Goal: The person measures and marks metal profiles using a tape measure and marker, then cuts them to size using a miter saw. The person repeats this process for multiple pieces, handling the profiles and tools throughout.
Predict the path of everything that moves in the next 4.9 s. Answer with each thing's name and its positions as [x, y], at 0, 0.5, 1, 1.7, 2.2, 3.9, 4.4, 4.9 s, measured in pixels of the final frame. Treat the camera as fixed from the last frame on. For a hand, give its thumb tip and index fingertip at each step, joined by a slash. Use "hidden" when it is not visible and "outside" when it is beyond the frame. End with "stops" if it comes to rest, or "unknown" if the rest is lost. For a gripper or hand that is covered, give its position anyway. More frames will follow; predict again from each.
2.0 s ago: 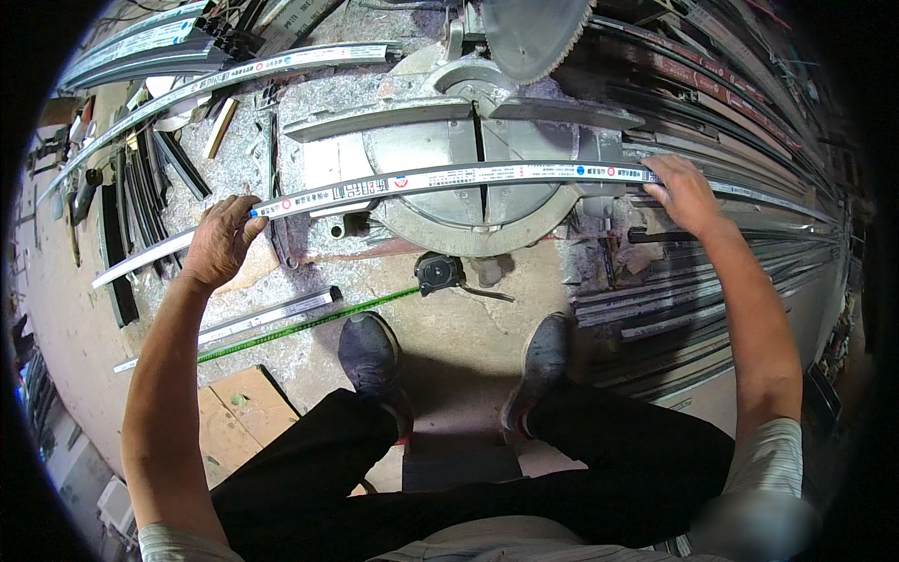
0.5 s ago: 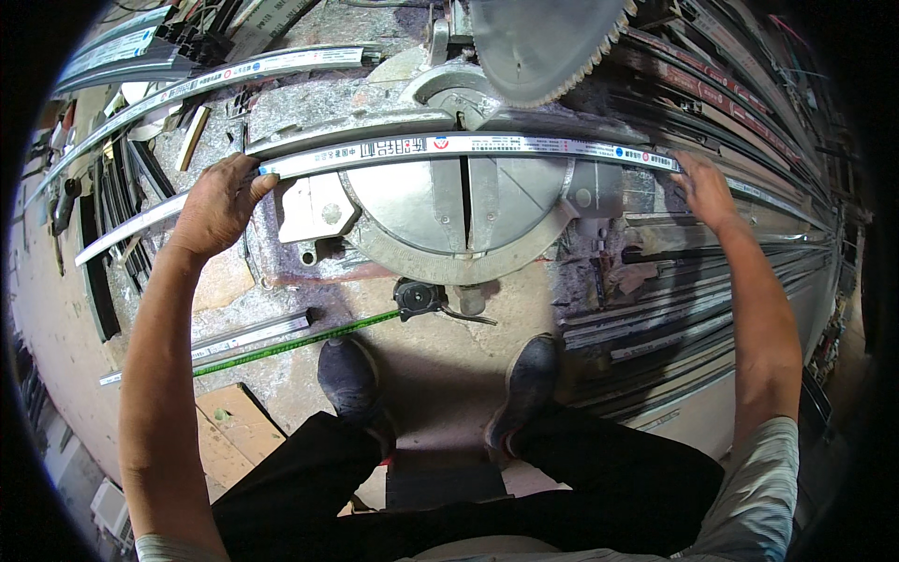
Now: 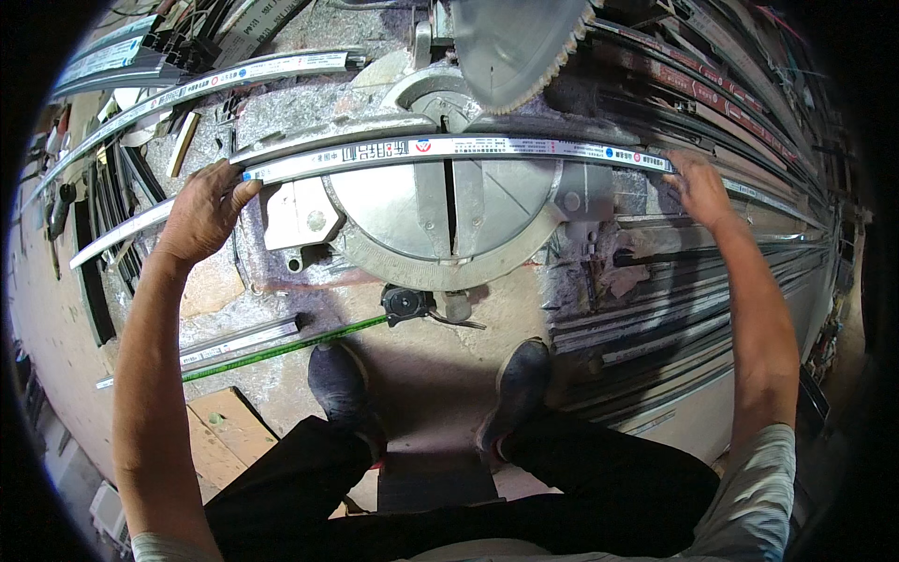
miter saw with teal handle: [513, 45] [513, 45] [513, 45] [513, 45] [513, 45] [513, 45] [532, 25] [555, 4]
left hand: [262, 183]/[230, 197] [261, 187]/[231, 197] [261, 186]/[229, 195] [260, 186]/[226, 198] [260, 185]/[228, 200] [266, 183]/[239, 190] [271, 179]/[245, 188] [270, 182]/[246, 184]
right hand: [670, 174]/[668, 152] [668, 175]/[665, 151] [657, 175]/[656, 146] [630, 167]/[622, 128] [629, 167]/[617, 117] [636, 162]/[641, 114] unknown

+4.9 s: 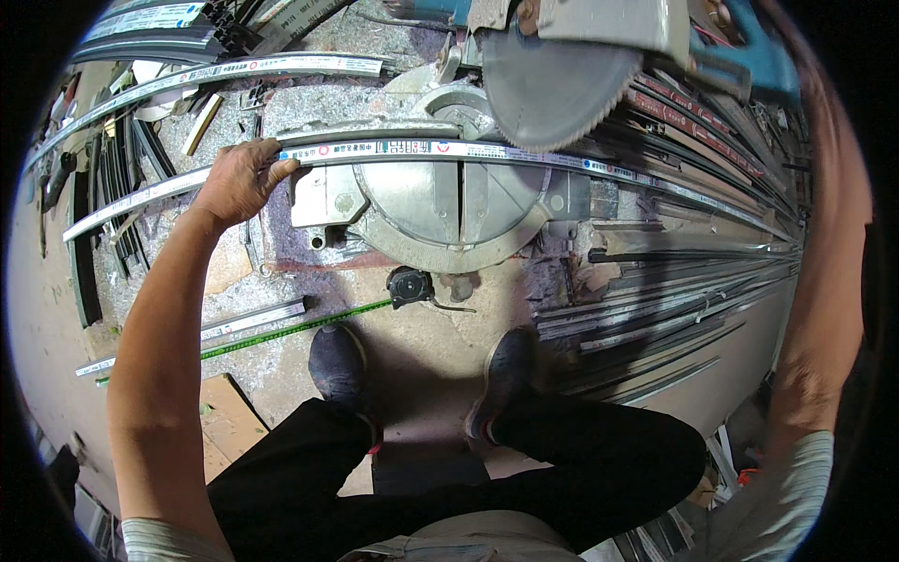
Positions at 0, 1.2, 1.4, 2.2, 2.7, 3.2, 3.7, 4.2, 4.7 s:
long silver metal profile: [457, 149] [405, 147] stops
miter saw with teal handle: [576, 56] [571, 163] [575, 164] [576, 165] [576, 166] [580, 153] [569, 158] stops

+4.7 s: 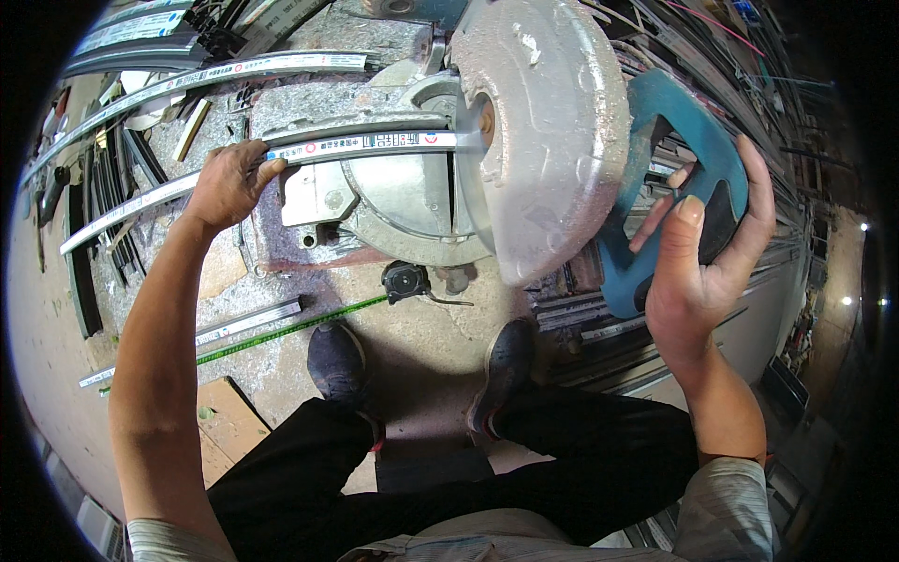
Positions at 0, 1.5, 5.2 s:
long silver metal profile: [393, 140] [385, 139] [623, 181]
miter saw with teal handle: [555, 145] [540, 161] hidden
left hand: [288, 162]/[255, 172] [287, 160]/[264, 164] [214, 360]/[200, 345]
right hand: [684, 198]/[738, 138] [642, 243]/[705, 189] unknown

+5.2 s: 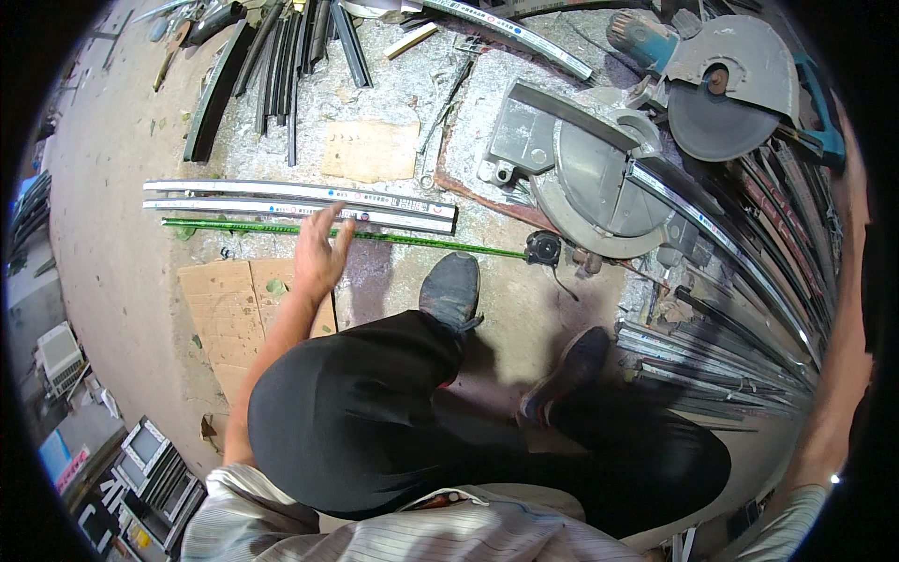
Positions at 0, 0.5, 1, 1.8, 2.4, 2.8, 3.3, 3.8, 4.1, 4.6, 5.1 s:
short silver metal profile: [302, 192] [291, 134] stops
black tape measure with green tape: [542, 249] [542, 249] [562, 251] [555, 271] [558, 302] [560, 315] [560, 334] [557, 342] [557, 346] [567, 340] [582, 317]
left hand: [356, 221]/[346, 202] [428, 281]/[442, 291] [428, 272]/[440, 283] [424, 256]/[442, 269] [396, 247]/[417, 261] [338, 200]/[377, 207] [297, 167]/[350, 175] [358, 174]/[401, 187] [367, 192]/[414, 205] [341, 195]/[402, 222] [272, 386]/[278, 310]

